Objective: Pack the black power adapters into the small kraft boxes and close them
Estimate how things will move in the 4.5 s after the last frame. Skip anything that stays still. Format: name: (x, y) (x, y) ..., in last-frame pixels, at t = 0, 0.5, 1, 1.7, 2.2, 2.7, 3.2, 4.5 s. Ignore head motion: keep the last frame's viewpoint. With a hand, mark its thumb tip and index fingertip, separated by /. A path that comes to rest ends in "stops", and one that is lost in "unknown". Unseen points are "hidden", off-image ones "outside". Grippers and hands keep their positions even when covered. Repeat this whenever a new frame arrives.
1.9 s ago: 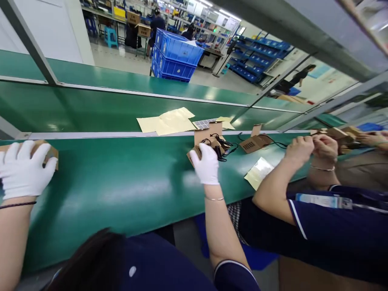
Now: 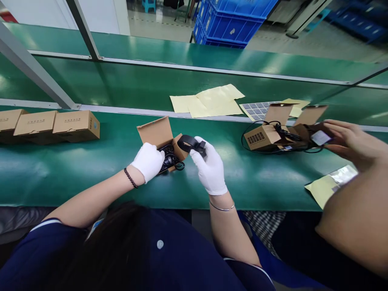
black power adapter with cable: (190, 145) (196, 174) (166, 154) (161, 156) (162, 160) (159, 157) (169, 148) hidden
left hand: (159, 159)/(157, 160) (161, 160)/(159, 158) (157, 160)/(159, 160) (151, 158)/(153, 161) (155, 154)/(156, 157) (161, 177)/(159, 158) (164, 164)/(171, 155) (160, 160)/(162, 156)
right hand: (192, 150)/(193, 139) (191, 167)/(192, 165) (169, 152)/(169, 152) (170, 145)/(166, 147) (167, 153)/(162, 147) (166, 151)/(164, 149) (177, 140)/(178, 123) (173, 158)/(167, 149)

